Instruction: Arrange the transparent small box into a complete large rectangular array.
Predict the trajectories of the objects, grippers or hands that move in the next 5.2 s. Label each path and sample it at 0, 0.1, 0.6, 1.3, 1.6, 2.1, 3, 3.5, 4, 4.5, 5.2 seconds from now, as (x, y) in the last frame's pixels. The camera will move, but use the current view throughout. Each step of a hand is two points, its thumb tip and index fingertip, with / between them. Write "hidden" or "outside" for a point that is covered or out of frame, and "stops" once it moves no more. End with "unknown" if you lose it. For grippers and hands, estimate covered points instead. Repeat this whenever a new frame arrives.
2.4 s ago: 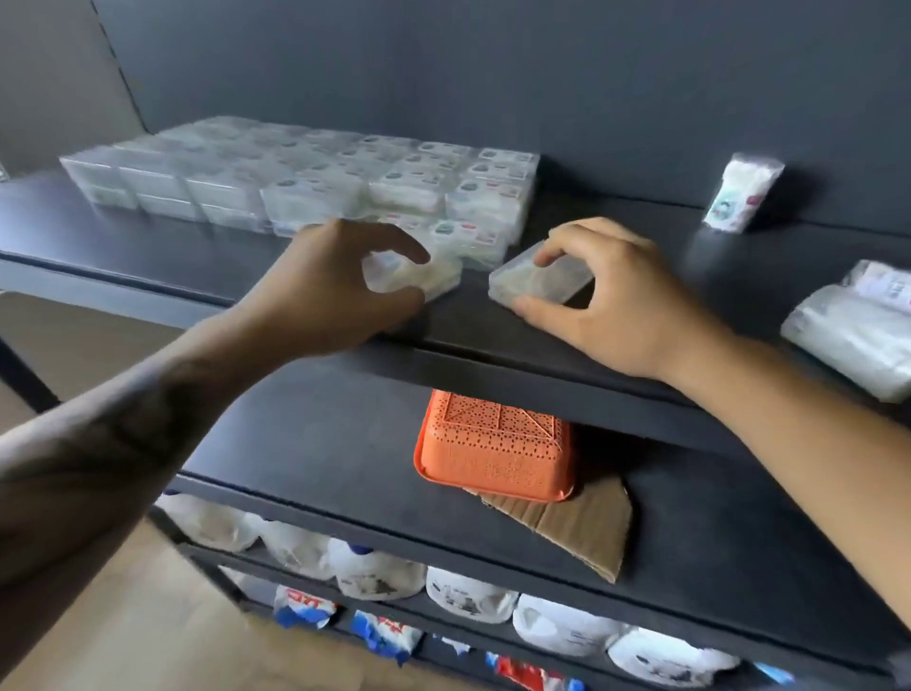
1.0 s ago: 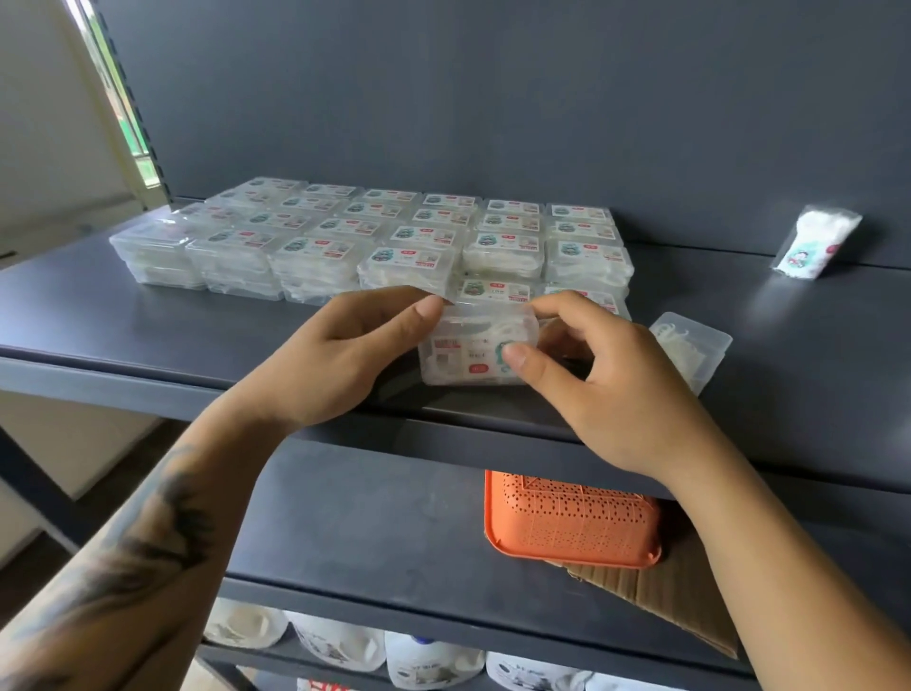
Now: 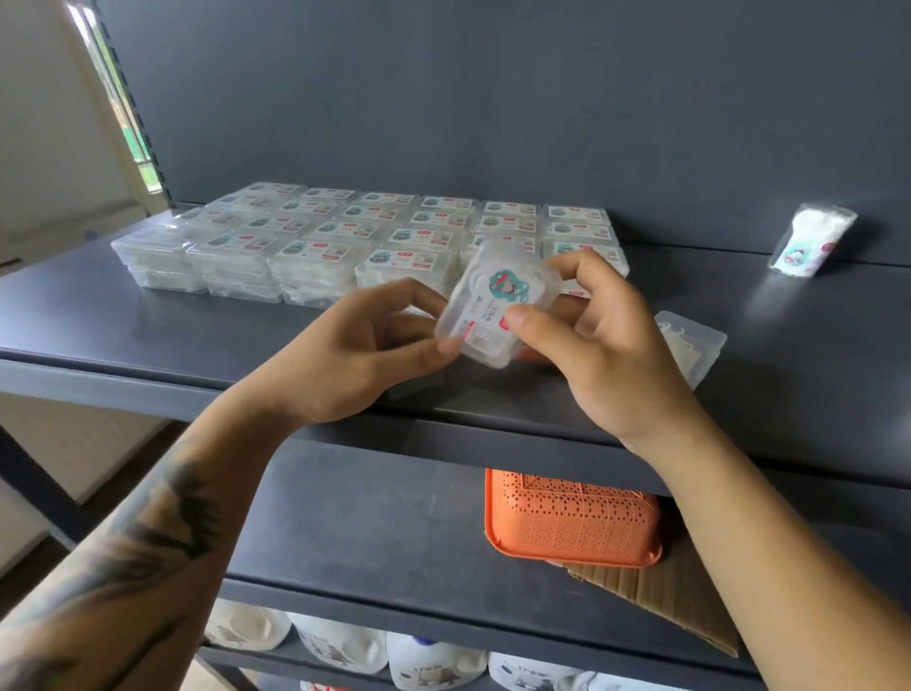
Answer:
clear flat box with label: (498, 302) (510, 306) (486, 327) (486, 352) (502, 314) (487, 279) stops
clear flat box with label: (689, 349) (689, 349) (689, 349) (689, 349) (689, 349) (689, 349) (664, 362) (619, 366) (546, 330) (564, 333) (549, 329)
left hand: (448, 348)/(451, 330) (456, 360)/(463, 333) (446, 380)/(450, 248) (471, 400)/(463, 303) (447, 415)/(416, 342) (443, 426)/(407, 353) (666, 394)/(630, 324) (600, 366)/(588, 338) (512, 354)/(512, 272) (523, 360)/(512, 301) (508, 375)/(506, 253)
right hand: (512, 314)/(522, 293) (521, 300)/(519, 276) (496, 343)/(526, 298) (503, 394)/(495, 323) (511, 347)/(524, 308) (496, 293)/(509, 278) (668, 325)/(650, 328) (627, 399)/(610, 337) (574, 335)/(576, 288) (572, 312)/(560, 259) (580, 305)/(566, 293)

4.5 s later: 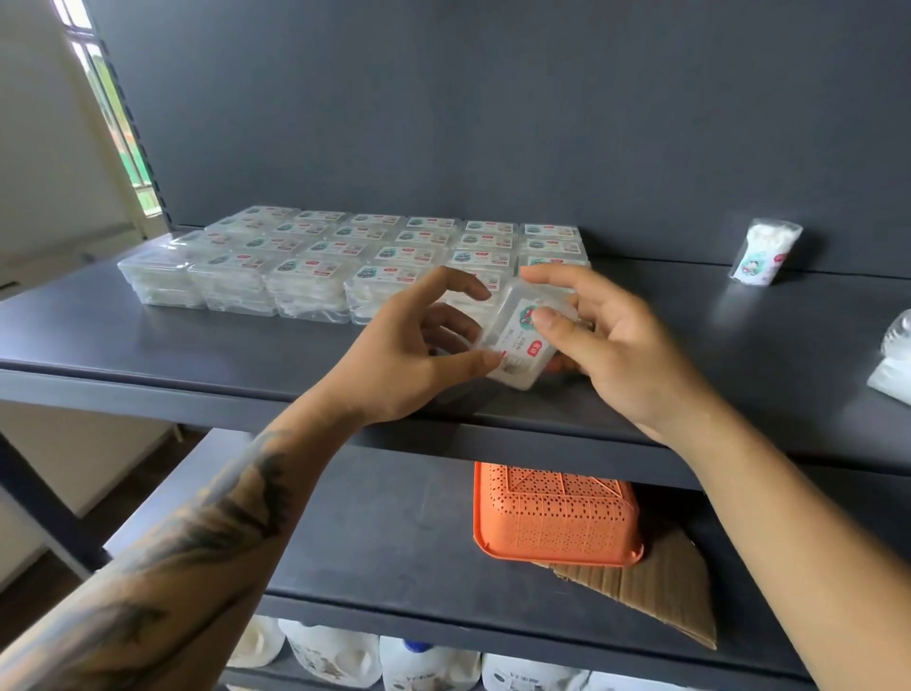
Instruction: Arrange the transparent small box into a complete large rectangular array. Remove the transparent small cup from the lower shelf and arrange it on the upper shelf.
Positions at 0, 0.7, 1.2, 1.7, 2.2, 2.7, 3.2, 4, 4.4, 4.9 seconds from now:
clear flat box with label: (525, 333) (514, 331) (534, 347) (551, 294) (554, 302) stops
left hand: (494, 360)/(484, 308) (481, 374)/(477, 266) (522, 378)/(498, 291) (508, 389)/(486, 352) (503, 391)/(481, 353) (504, 389)/(484, 352) (584, 435)/(532, 399) outside unknown
right hand: (535, 316)/(523, 270) (543, 310)/(530, 299) (527, 376)/(529, 321) (551, 311)/(555, 279) (589, 353)/(606, 313) (580, 366)/(599, 321) (610, 408)/(606, 364) outside unknown

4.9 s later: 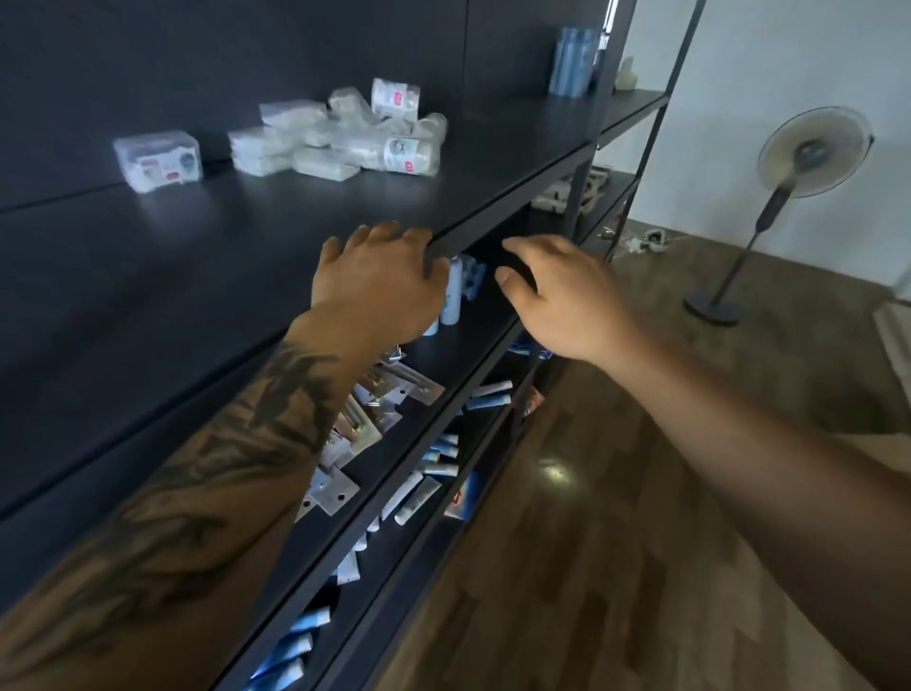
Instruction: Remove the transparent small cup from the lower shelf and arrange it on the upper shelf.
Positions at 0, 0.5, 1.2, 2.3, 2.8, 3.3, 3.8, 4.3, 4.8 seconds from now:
clear flat box with label: (325, 164) (325, 164) (346, 165) (105, 430) hidden hidden hidden hidden hidden
clear cylindrical cup with label: (394, 154) (394, 154) (393, 152) (151, 320) hidden hidden hidden hidden hidden
left hand: (438, 261)/(424, 241) (414, 196)/(379, 192) (365, 171)/(334, 149) (180, 424)/(101, 404) unknown
right hand: (501, 267)/(509, 238) (447, 183)/(442, 162) (411, 167)/(411, 141) (201, 340)/(149, 290) unknown

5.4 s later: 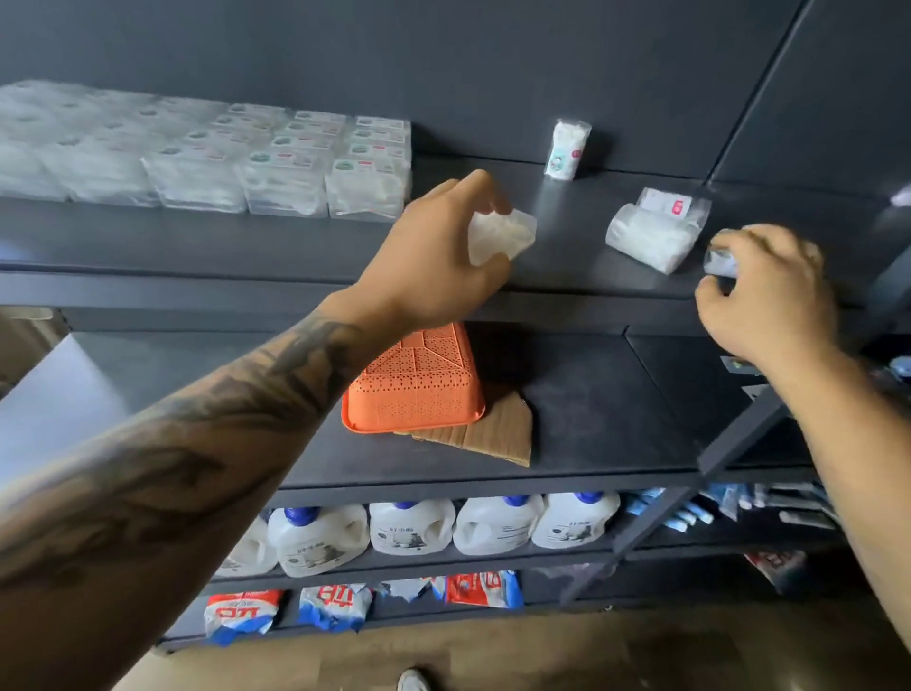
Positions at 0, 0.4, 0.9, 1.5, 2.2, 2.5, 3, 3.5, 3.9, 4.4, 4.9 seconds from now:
clear flat box with label: (501, 235) (656, 227) (686, 222) (645, 231) (407, 209) (233, 208) (123, 153) outside outside outside outside
clear cylindrical cup with label: (723, 261) (725, 252) (723, 242) (699, 231) (682, 230) (682, 230) hidden hidden hidden hidden hidden
left hand: (502, 257)/(499, 214) (618, 251)/(621, 214) (639, 248)/(646, 211) (605, 251)/(611, 216) (440, 225)/(427, 185) (276, 236)/(272, 191) (118, 159)/(135, 164) outside/(23, 141) outside/(31, 152) (9, 152)/(34, 174) (33, 190)/(51, 175)
right hand: (707, 284)/(715, 252) (728, 269)/(726, 232) (712, 257)/(721, 230) (718, 257)/(694, 223) (461, 239)/(446, 193) (330, 242)/(312, 205) (186, 185)/(176, 153) (87, 166)/(82, 131) (79, 197)/(78, 127) (101, 160)/(109, 144) (86, 168)/(102, 83)

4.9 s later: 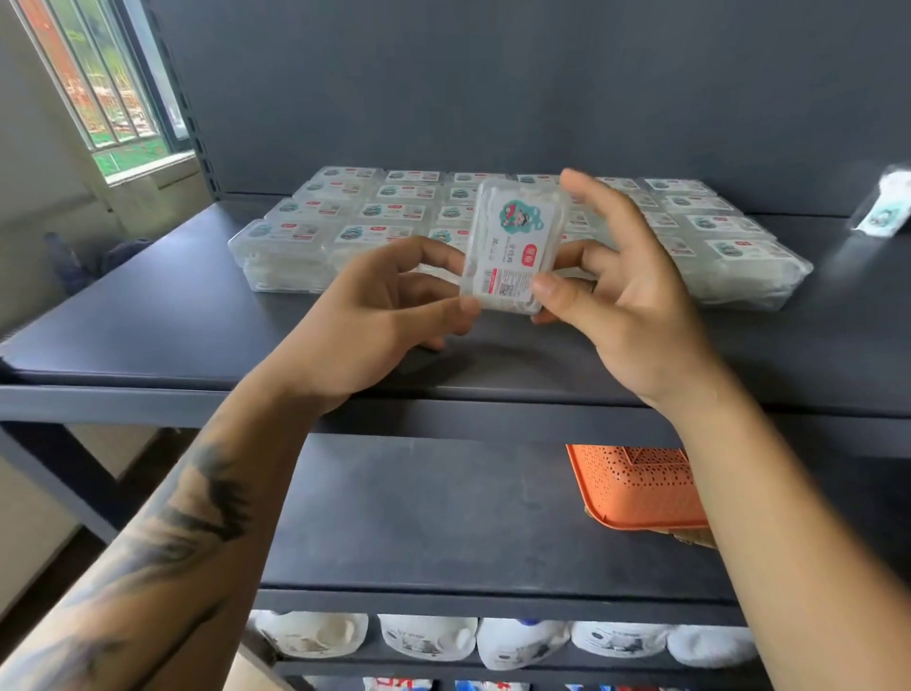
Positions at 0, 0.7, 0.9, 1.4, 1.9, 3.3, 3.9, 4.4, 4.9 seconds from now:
clear flat box with label: (514, 246) (518, 300) (520, 295) (381, 234) (313, 127) (335, 139) hidden hidden hidden
left hand: (476, 309)/(465, 284) (486, 337)/(470, 247) (493, 338)/(459, 250) (386, 288)/(345, 204) (318, 178)/(296, 163) (613, 152)/(555, 149) outside outside outside
right hand: (535, 283)/(560, 186) (524, 300)/(522, 252) (508, 334)/(529, 241) (420, 275)/(426, 222) (354, 158)/(358, 140) (619, 165)/(593, 167) outside outside outside

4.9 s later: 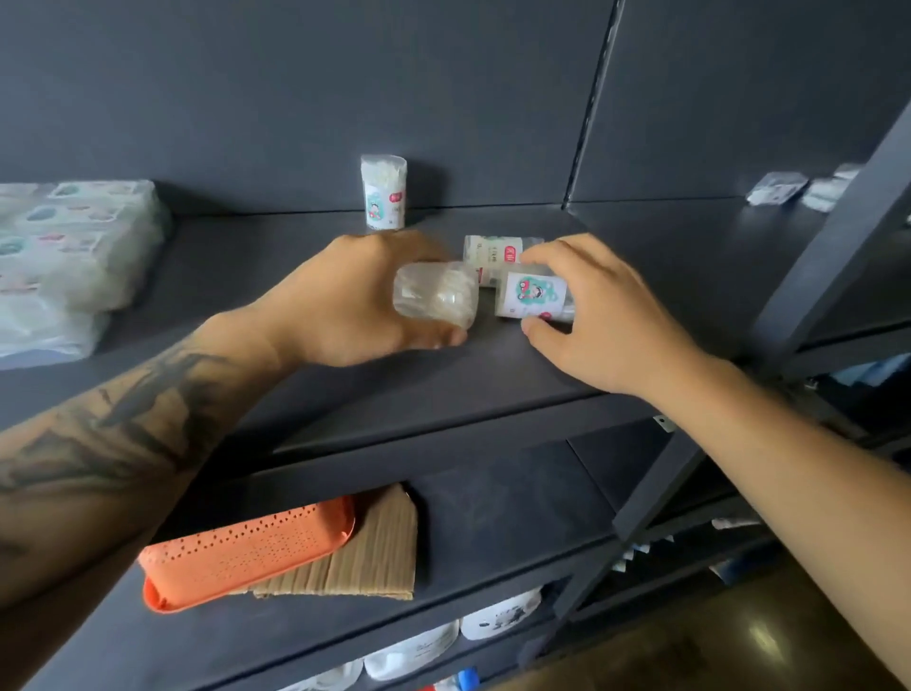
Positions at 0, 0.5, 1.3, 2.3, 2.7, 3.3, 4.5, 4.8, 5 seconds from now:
clear cylindrical cup with label: (538, 295) (540, 296) (542, 297) (542, 297) (542, 297) (542, 297) (551, 256) (529, 228) (518, 226)
clear cylindrical cup with label: (436, 293) (419, 256) (406, 210) (450, 176) (441, 193) (435, 188) stops
left hand: (461, 339)/(450, 269) (424, 228)/(439, 253) (375, 180)/(409, 207) (445, 279)/(406, 242) (447, 284)/(418, 260) (441, 280)/(412, 265) (543, 306)/(537, 264) (517, 273)/(517, 253) (512, 262)/(510, 246)
right hand: (531, 321)/(525, 264) (438, 282)/(434, 207) (436, 178)/(418, 150) (446, 173)/(449, 148) (439, 191)/(443, 170) (440, 177)/(444, 144) (563, 250)/(572, 203) (546, 213)/(531, 174) (530, 210)/(521, 169)

